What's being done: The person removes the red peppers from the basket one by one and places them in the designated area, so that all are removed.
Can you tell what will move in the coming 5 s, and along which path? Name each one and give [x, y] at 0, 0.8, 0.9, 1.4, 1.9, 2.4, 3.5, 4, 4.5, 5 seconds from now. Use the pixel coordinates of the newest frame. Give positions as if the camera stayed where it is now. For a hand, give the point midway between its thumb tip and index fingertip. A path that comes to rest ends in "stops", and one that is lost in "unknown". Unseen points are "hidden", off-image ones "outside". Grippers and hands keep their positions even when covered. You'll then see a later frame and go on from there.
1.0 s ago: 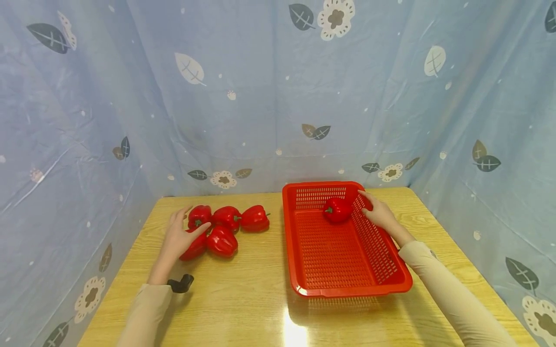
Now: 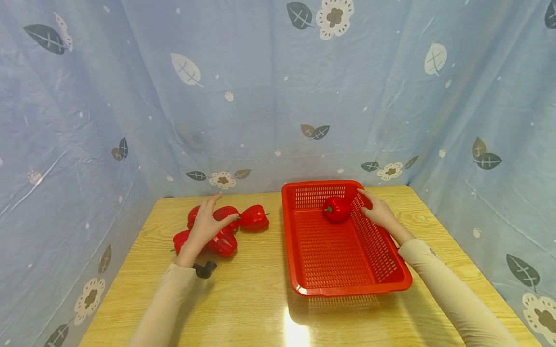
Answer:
left hand: [230, 206] [253, 201] [256, 199] [271, 194] [282, 184] [296, 181] [321, 181] [331, 186] [338, 193] [337, 196]

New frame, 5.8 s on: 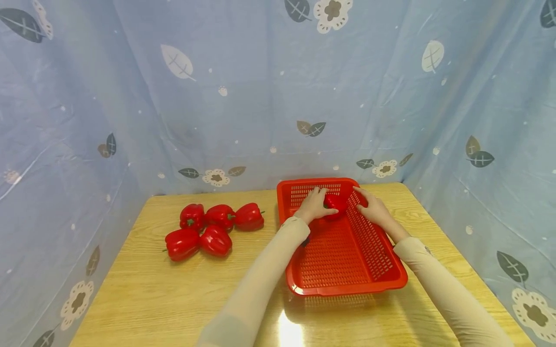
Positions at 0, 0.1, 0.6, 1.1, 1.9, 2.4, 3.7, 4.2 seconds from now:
red bell pepper: [334, 206] [334, 206] [333, 206] [334, 207] [331, 205] [330, 202] [328, 190] [326, 189]
left hand: [336, 200] [336, 201] [335, 203] [335, 205] [333, 202] [331, 199] [327, 190] [327, 188]

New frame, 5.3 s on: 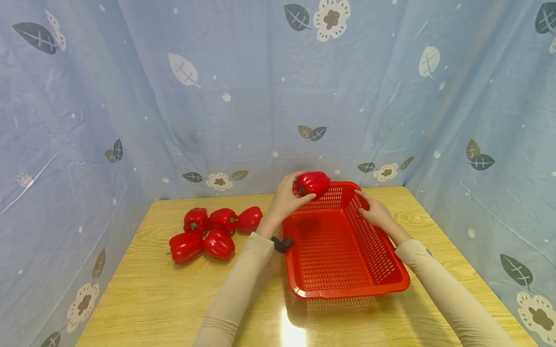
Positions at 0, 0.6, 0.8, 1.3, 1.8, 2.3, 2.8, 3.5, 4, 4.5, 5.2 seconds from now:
red bell pepper: [313, 184] [304, 184] [300, 185] [290, 187] [283, 192] [273, 198] [266, 205] [261, 219] [261, 226] [257, 233] [256, 239]
left hand: [311, 184] [301, 185] [297, 186] [286, 189] [280, 194] [269, 201] [262, 208] [256, 221] [255, 228] [252, 236] [251, 242]

